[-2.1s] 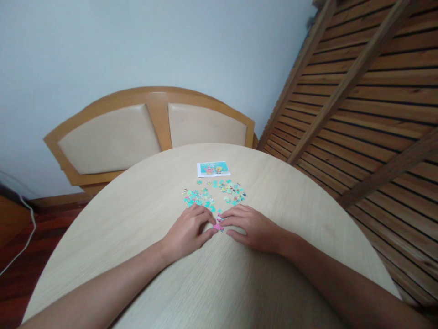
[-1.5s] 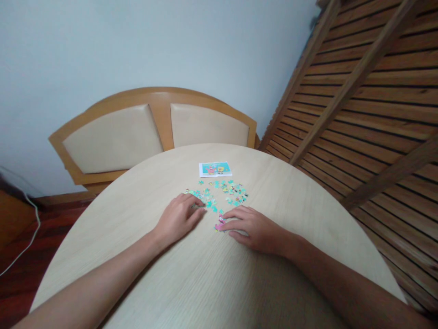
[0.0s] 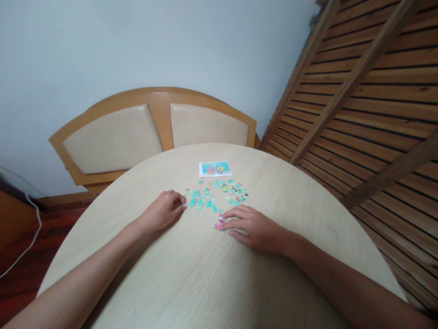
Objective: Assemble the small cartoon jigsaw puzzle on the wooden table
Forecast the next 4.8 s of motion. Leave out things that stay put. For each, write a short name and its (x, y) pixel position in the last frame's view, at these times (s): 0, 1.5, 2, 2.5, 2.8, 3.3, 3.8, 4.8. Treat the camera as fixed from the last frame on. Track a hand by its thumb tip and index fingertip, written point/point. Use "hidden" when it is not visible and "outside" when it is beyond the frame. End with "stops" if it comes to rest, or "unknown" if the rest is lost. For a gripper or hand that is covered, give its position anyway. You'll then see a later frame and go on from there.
pink partly assembled puzzle section: (220, 225) (219, 230) (218, 232) stops
small turquoise puzzle piece: (185, 204) (213, 222) stops
left hand: (185, 205)/(185, 206) (215, 221)/(219, 225) (212, 219)/(214, 220) (216, 219)/(216, 222) (215, 220)/(216, 223) (216, 219)/(216, 220) (211, 225)/(216, 228) (194, 204)/(198, 203)
right hand: (230, 232)/(219, 230) (229, 237)/(217, 233) (229, 239)/(218, 236) (229, 241)/(216, 237) stops

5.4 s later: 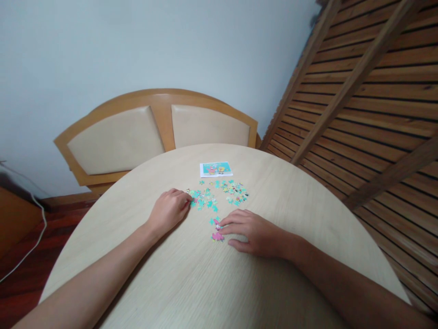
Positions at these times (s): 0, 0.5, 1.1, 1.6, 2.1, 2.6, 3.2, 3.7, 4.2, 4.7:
turquoise and pink puzzle piece: hidden (194, 200) (201, 209) (202, 224) (208, 231) (209, 229) (209, 229) (214, 226) stops
left hand: (187, 202)/(192, 202) (192, 203)/(193, 202) (201, 212)/(196, 215) (199, 228)/(197, 232) (207, 232)/(214, 232) (209, 234)/(213, 228) (211, 233)/(212, 227) (214, 227)/(215, 228) stops

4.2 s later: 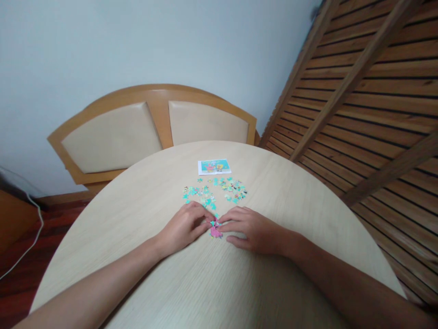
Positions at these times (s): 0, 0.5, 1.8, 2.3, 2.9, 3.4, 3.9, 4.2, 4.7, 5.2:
turquoise and pink puzzle piece: hidden hidden hidden hidden (196, 208) (193, 218) (208, 225) (208, 228) (214, 229) (215, 232)
left hand: (213, 224)/(215, 224) (214, 225)/(215, 223) (194, 200)/(198, 189) (196, 199)/(198, 191) (195, 209)/(197, 210) (194, 216)/(195, 220) (211, 228)/(209, 226) (209, 229)/(210, 226) (214, 231)/(215, 227) (217, 234)/(222, 232)
right hand: (228, 239)/(216, 233) (228, 240)/(215, 233) (228, 240)/(216, 233) (228, 240)/(216, 234) (229, 239)/(217, 232) (231, 243)/(218, 235) (232, 238)/(227, 239) stops

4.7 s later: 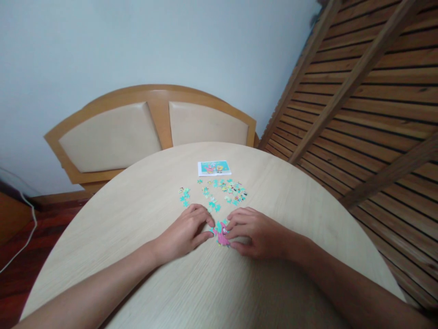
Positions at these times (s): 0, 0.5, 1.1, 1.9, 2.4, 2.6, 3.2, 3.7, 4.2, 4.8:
pink partly assembled puzzle section: (223, 237) (222, 236) (223, 236) (222, 235) (223, 236) (221, 233) (218, 230) (220, 228) stops
turquoise patterned puzzle piece: hidden hidden hidden hidden (238, 200) (236, 206) (232, 230) stops
left hand: (214, 233)/(215, 229) (217, 236)/(221, 234) (216, 237)/(219, 237) (206, 222)/(211, 208) (214, 251)/(230, 235) (212, 242)/(225, 233) (213, 241)/(222, 231) (214, 243)/(225, 230) (215, 257)/(230, 234) (216, 260)/(231, 234)
right hand: (232, 245)/(226, 242) (232, 245)/(227, 242) (232, 246)/(226, 242) (236, 222)/(229, 211) (242, 214)/(236, 206) (239, 219)/(234, 212) (244, 225)/(235, 237) (235, 227)/(227, 229) (231, 231)/(229, 225) (231, 232)/(231, 224)

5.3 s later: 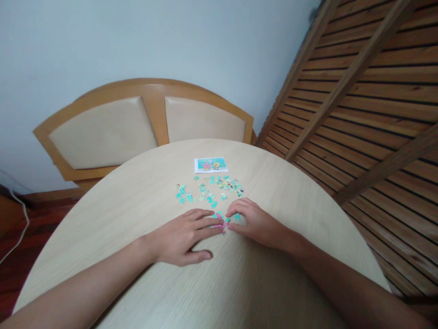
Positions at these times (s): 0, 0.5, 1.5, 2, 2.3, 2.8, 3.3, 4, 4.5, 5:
turquoise multicolored puzzle piece: hidden hidden hidden hidden hidden hidden (241, 212) (234, 222) (235, 225) (234, 226)
left hand: (211, 260)/(227, 231) (212, 260)/(228, 233) (219, 273)/(232, 232) (218, 272)/(233, 232) (219, 261)/(229, 230) (218, 258)/(229, 228) stops
right hand: (227, 225)/(227, 218) (228, 224)/(224, 218) (231, 209)/(227, 190) (230, 214)/(223, 199) (239, 207)/(235, 202) (234, 214)/(230, 211) (244, 209)/(236, 212) (235, 227)/(238, 226) (240, 226)/(231, 225) (236, 227)/(233, 225)

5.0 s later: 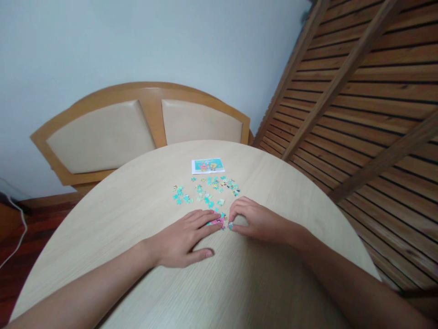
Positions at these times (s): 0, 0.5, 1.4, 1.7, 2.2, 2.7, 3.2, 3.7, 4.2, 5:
left hand: (213, 257)/(227, 226) (212, 259)/(227, 226) (212, 259)/(226, 227) (213, 258)/(226, 228) (213, 260)/(228, 229) (214, 260)/(229, 229) (213, 253)/(225, 224) (213, 249)/(225, 220) stops
right hand: (233, 227)/(230, 224) (228, 227)/(227, 224) (229, 234)/(225, 234) (228, 235)/(224, 233) (232, 203)/(232, 183) (231, 201)/(234, 179) (243, 188)/(246, 177) (255, 202)/(248, 203) (241, 218)/(223, 214) (238, 231)/(231, 219)

